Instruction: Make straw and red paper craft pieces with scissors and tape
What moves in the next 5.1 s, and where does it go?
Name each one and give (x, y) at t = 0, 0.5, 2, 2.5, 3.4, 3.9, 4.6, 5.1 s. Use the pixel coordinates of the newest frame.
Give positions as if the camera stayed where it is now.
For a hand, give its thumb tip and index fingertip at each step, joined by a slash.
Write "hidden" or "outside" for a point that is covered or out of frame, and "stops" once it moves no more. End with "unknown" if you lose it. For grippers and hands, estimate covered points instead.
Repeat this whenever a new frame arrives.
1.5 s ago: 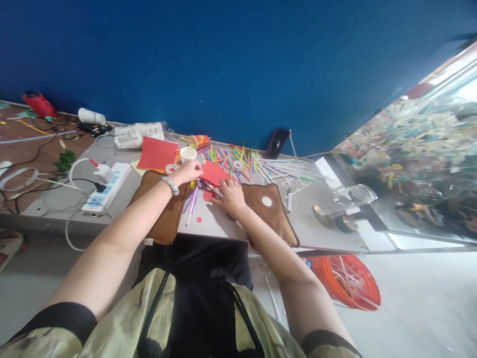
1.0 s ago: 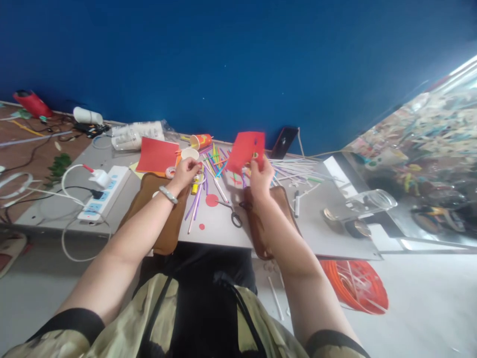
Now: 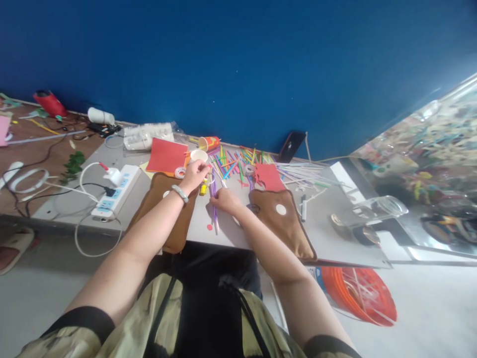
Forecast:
bunch of purple straws: (214, 204) (233, 172) (224, 172) (226, 176) (227, 168) (227, 167) (236, 172) (237, 177)
left hand: (210, 167)/(207, 170) (230, 171)/(228, 173) (234, 170)/(231, 173) (235, 172)/(233, 174) (234, 172)/(232, 173) (233, 172)/(230, 174) (233, 174)/(230, 176) (233, 180)/(233, 182)
right hand: (212, 199)/(215, 202) (235, 170)/(238, 180) (234, 176)/(234, 175) (233, 176)/(236, 176) (237, 174)/(237, 174) (235, 175)/(237, 175) (242, 176)/(237, 173) (238, 187)/(237, 186)

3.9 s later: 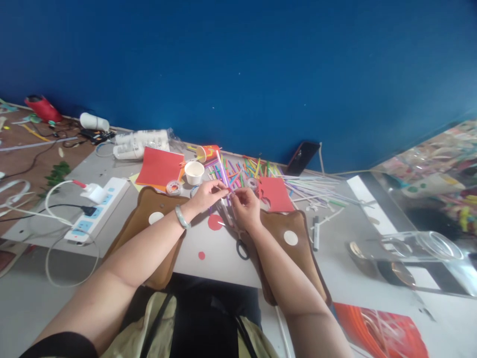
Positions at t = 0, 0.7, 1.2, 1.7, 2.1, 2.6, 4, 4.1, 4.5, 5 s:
bunch of purple straws: (225, 182) (235, 187) (238, 192) (238, 192) (237, 189) (238, 186) (231, 178) (228, 181) (216, 183) (217, 180)
left hand: (230, 191)/(227, 192) (231, 193)/(227, 194) (230, 199)/(230, 202) (232, 206)/(230, 209) (232, 204)/(229, 208) (234, 204)/(228, 208) (231, 186)/(229, 183) (231, 185)/(231, 183) (221, 177)/(224, 187) (222, 179)/(225, 187)
right hand: (232, 194)/(235, 193) (241, 195)/(236, 190) (237, 205)/(236, 203) (240, 205)/(241, 204) (237, 204)/(242, 202) (242, 202)/(243, 199) (234, 197)/(237, 188) (232, 199)/(232, 191) (232, 186)/(234, 184) (212, 159)/(208, 154)

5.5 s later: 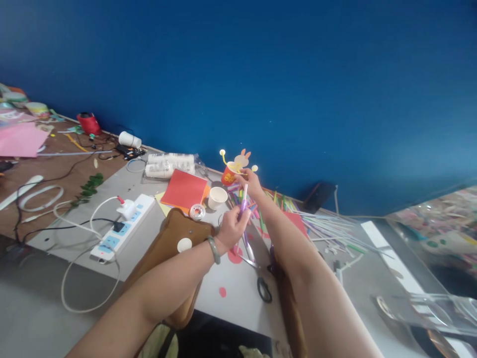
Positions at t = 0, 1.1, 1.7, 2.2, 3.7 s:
bunch of purple straws: (244, 209) (244, 208) (243, 208) (239, 212) (234, 212)
red paper cup rabbit figure: (231, 173) hidden (227, 175) (229, 173) (243, 190)
left hand: (249, 210)/(249, 218) (249, 209)/(248, 219) (248, 208)/(248, 217) (246, 207)/(246, 214) (238, 206)/(235, 205)

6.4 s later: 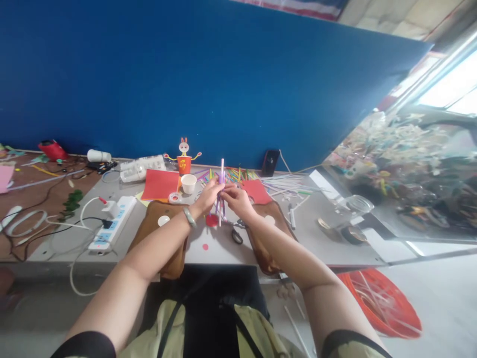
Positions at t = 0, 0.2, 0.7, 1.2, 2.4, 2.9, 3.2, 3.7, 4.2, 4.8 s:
red paper sheet with cut-out holes: (255, 191) (255, 191) (255, 191) (255, 191) (255, 191) (254, 190) (253, 189) (259, 172) (231, 230) (229, 252)
bunch of purple straws: (221, 192) (225, 196) (224, 214) (157, 215) (185, 219) (184, 227) stops
left hand: (226, 184)/(226, 180) (232, 187)/(234, 184) (231, 204)/(234, 202) (164, 198)/(165, 197) (186, 219)/(194, 212) (198, 227)/(203, 227) (210, 238)/(213, 227) (209, 238)/(210, 225) (206, 241)/(208, 235) (224, 274)/(225, 254)
right hand: (220, 192)/(220, 197) (223, 196)/(225, 200) (220, 214)/(224, 220) (245, 232)/(243, 233) (249, 221)/(249, 223) unknown

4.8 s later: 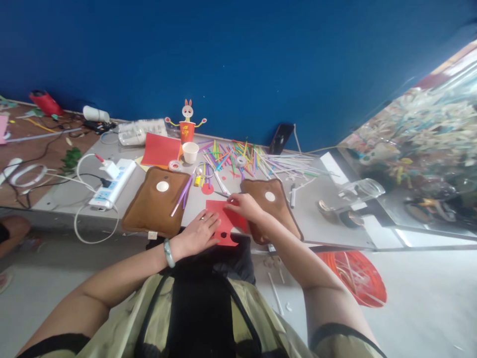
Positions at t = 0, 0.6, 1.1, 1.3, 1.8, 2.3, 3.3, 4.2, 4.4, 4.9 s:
red paper sheet with cut-out holes: (226, 221) (224, 217) (220, 206) (220, 206) (220, 206) (220, 206) (220, 206) (222, 201) (216, 198) (215, 196)
black-handled scissors: (227, 197) (233, 191) hidden hidden hidden (234, 184) stops
white pen: (220, 184) (220, 184) (221, 171) (219, 169) (218, 171) (204, 167) (215, 179) (210, 198) (208, 194) (206, 190)
left hand: (219, 239)/(222, 223) (217, 239)/(218, 218) (219, 237)/(216, 210) (217, 237)/(214, 211) (215, 236)/(214, 213) (213, 234)/(212, 215) (209, 232)/(213, 218) (210, 234)/(209, 211) (209, 235)/(211, 218) (210, 238)/(211, 217)
right hand: (227, 204)/(228, 203) (234, 194)/(233, 192) (226, 173)/(227, 173) (228, 172)/(228, 172) (234, 180)/(229, 176) (239, 193)/(239, 196) (233, 205)/(231, 199) (220, 219)/(210, 208) (219, 215)/(208, 204) (218, 213)/(209, 203)

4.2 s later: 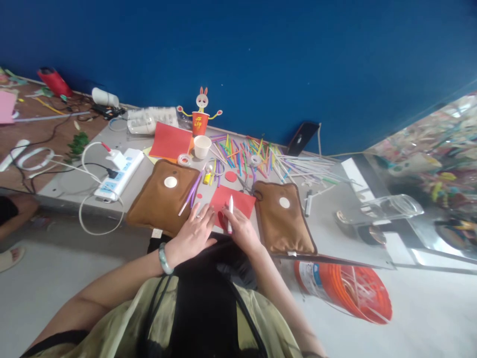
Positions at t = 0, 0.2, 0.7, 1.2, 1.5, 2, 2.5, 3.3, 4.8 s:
white pen: (230, 213) (228, 208) (229, 206) (259, 215) (255, 214) (226, 204) (224, 205) stops
left hand: (217, 237)/(217, 213) (216, 238)/(218, 219) stops
right hand: (228, 222)/(218, 209) (227, 217)/(217, 205) (226, 215)/(219, 204) (254, 218)/(257, 202) (250, 214)/(250, 208) (221, 202)/(222, 205) (220, 203)/(221, 206) (220, 205)/(221, 208) (219, 208)/(220, 210)

